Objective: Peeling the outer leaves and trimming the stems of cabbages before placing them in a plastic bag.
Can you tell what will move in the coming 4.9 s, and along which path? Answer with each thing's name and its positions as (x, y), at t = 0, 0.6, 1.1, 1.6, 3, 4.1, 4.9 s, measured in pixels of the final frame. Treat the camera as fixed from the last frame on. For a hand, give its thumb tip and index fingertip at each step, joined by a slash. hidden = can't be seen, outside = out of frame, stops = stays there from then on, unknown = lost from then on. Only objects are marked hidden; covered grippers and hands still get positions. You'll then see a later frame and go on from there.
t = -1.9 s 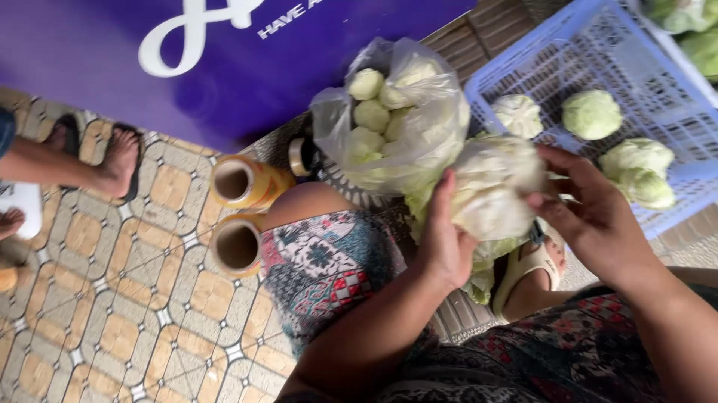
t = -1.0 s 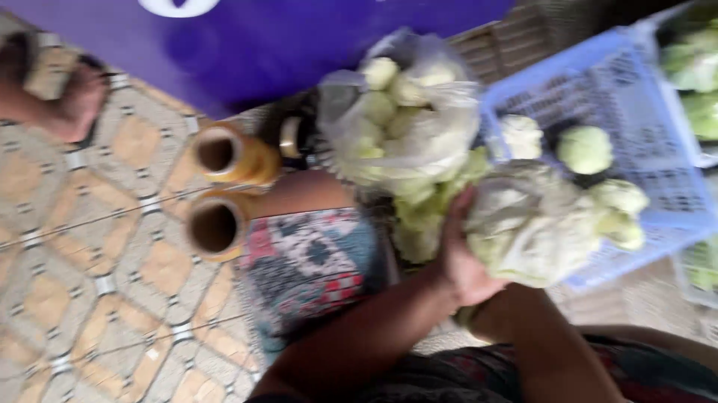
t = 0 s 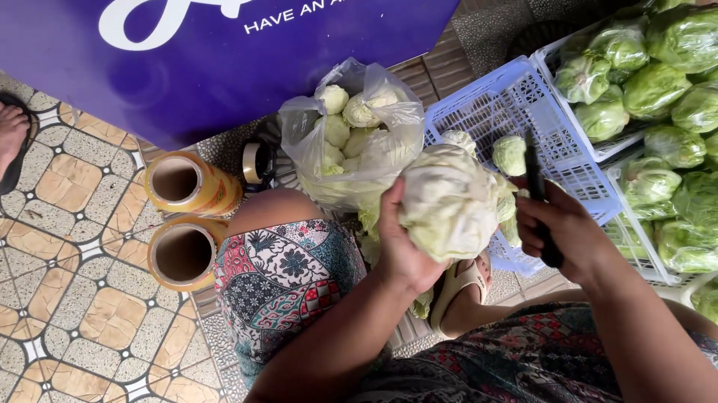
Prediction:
round pale green cabbage: (448, 204) (470, 180) (476, 180) (426, 217) (452, 187) (452, 198) (454, 192)
black knife: (540, 199) (443, 256) stops
left hand: (397, 174)/(442, 160) (435, 181)/(416, 152) (396, 180)/(443, 168) (398, 183)/(442, 169) (386, 179)/(425, 156) (425, 192)/(429, 182) (432, 197)/(429, 186)
right hand: (516, 200)/(510, 185) (483, 213)/(489, 162) (534, 202)/(488, 165) (521, 259)/(496, 198) (488, 241)/(494, 161) (561, 157)/(566, 168) (502, 199)/(479, 161)

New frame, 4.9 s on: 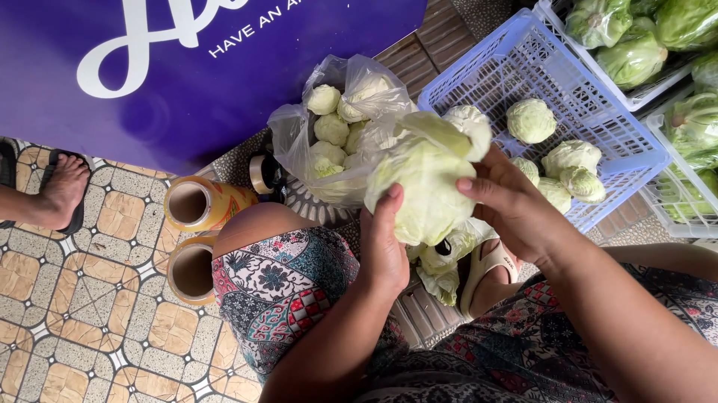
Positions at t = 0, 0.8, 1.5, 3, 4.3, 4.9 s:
round pale green cabbage: (422, 185) (398, 223) (442, 193) (422, 175) (416, 196) (436, 204)
pale cabbage leaf: (443, 134) (504, 123) hidden hidden hidden hidden
left hand: (397, 194)/(404, 180) (374, 188)/(435, 154) (381, 187)/(416, 155) (376, 179)/(425, 168) (342, 193)/(386, 159) (378, 180)/(397, 158)
right hand: (461, 189)/(446, 147) (487, 150)/(488, 141) (523, 121)/(487, 109) (426, 246)/(435, 185) (513, 190)/(507, 189) (476, 214)/(455, 154)

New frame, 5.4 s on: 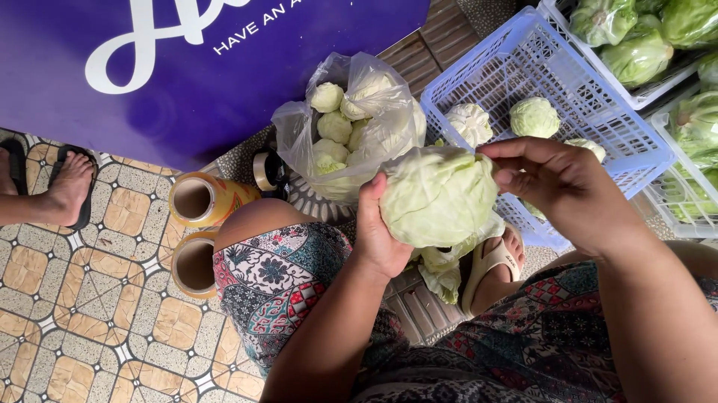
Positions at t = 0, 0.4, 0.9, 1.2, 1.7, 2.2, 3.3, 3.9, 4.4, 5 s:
round pale green cabbage: (438, 197) (445, 198) (442, 190) (434, 188) (424, 181) (407, 182) (424, 206) (423, 216) (430, 216) (393, 186)
pale cabbage leaf: hidden (475, 189) (455, 222) (451, 226) (452, 241) (459, 229) (468, 245) (503, 229) (463, 223) (463, 223)
left hand: (378, 176)/(421, 157) (385, 173)/(434, 161) (407, 181)/(424, 171) (409, 178)/(409, 162) (378, 172)/(403, 162) (351, 175)/(385, 155) (428, 202)/(421, 170) (373, 221)/(413, 177) (388, 226)/(428, 178) (370, 186)/(385, 176)
right hand: (501, 181)/(483, 155) (502, 199)/(498, 168) (497, 236)/(484, 200) (478, 244)/(475, 222) (444, 285)/(445, 246) (451, 240)/(460, 239) (462, 182)/(450, 160) (511, 179)/(474, 174) (519, 181)/(499, 171) (460, 215)/(465, 217)

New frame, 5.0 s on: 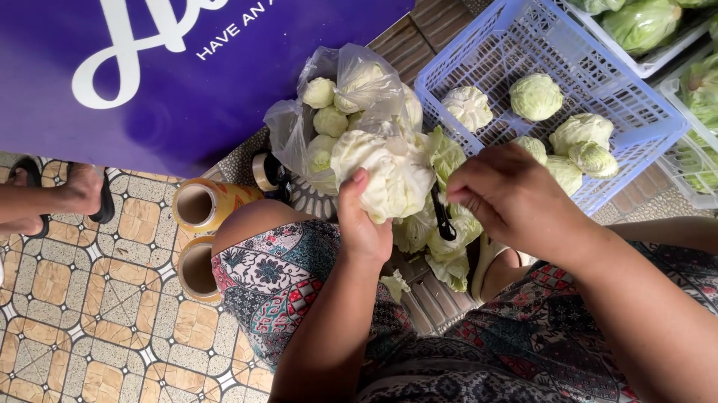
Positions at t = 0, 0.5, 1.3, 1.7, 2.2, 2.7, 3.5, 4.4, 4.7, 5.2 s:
round pale green cabbage: (381, 174) (409, 158) (494, 132) (497, 116) stops
wrinkled whitish cabbage: hidden hidden hidden (375, 133) (375, 133) (364, 72) (426, 171) (415, 166) (409, 166) (396, 163)
left hand: (358, 175)/(374, 164) (373, 176)/(372, 139) (495, 248)/(498, 214) (496, 275)/(504, 256) (482, 257)/(478, 273) (448, 208)/(449, 193) (388, 182)/(367, 130) (422, 187)/(379, 140) (342, 171)/(375, 143) (345, 165)/(397, 153)
right hand: (447, 197)/(453, 199) (399, 212)/(416, 133) (498, 120)/(528, 120) (386, 92)/(374, 84) (367, 162)/(354, 119) (358, 27)/(350, 42) (469, 131)/(464, 139) (436, 209)/(418, 128) (422, 210)/(417, 139) (422, 184)/(424, 156)

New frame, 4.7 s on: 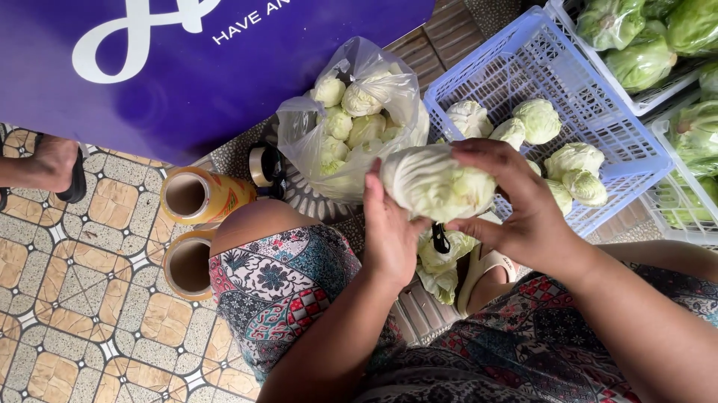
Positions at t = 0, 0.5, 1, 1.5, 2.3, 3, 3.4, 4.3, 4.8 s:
wrinkled whitish cabbage: (439, 182) (425, 178) (428, 180) (405, 239) (490, 204) (442, 217) (431, 204) (445, 171) (440, 175)
whitish cabbage leaf: hidden hidden hidden hidden hidden hidden hidden (498, 166) (478, 185)
left hand: (369, 180)/(398, 153) (369, 173)/(420, 165) (368, 173)/(418, 164) (355, 192)/(415, 166) (443, 202)/(460, 179) (389, 187)/(436, 172) (381, 182)/(444, 167) (392, 174)/(421, 143) (396, 168)/(427, 156)
right hand: (449, 229)/(456, 158) (455, 204)/(462, 176) (486, 179)/(490, 174) (486, 190)/(483, 150) (505, 173)/(494, 143) (516, 202)/(503, 188) (491, 234)/(478, 216) (504, 180)/(502, 149) (493, 200)/(501, 197)

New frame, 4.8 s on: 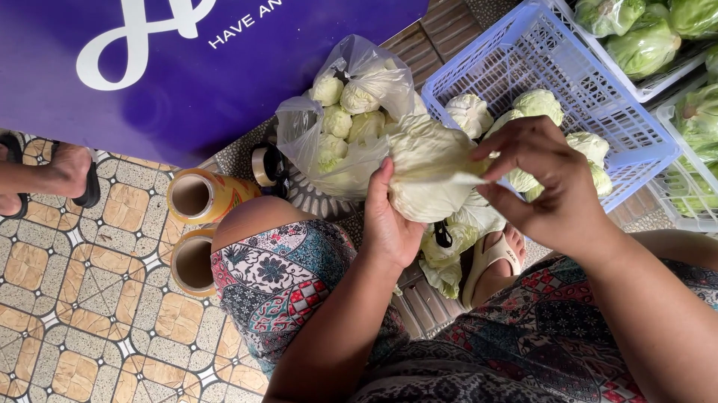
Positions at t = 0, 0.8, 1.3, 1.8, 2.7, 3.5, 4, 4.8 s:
wrinkled whitish cabbage: (429, 168) (393, 157) (441, 182) (429, 194) (445, 156) (464, 164) (572, 57) (519, 141)
whitish cabbage leaf: (454, 174) (446, 201) (482, 243) (492, 242) (489, 234) stops
left hand: (384, 162)/(416, 151) (340, 158)/(378, 136) (383, 170)/(424, 153) (402, 168)/(446, 162) (400, 179)/(390, 132) (435, 188)/(409, 156) (438, 190)/(434, 172) unknown
right hand: (479, 190)/(485, 186) (467, 243)/(468, 247) (444, 224)/(460, 165) (476, 193)/(490, 220) (476, 179)/(480, 126) (502, 111)/(460, 140) (592, 54)/(584, 74) (296, 197)/(298, 192)

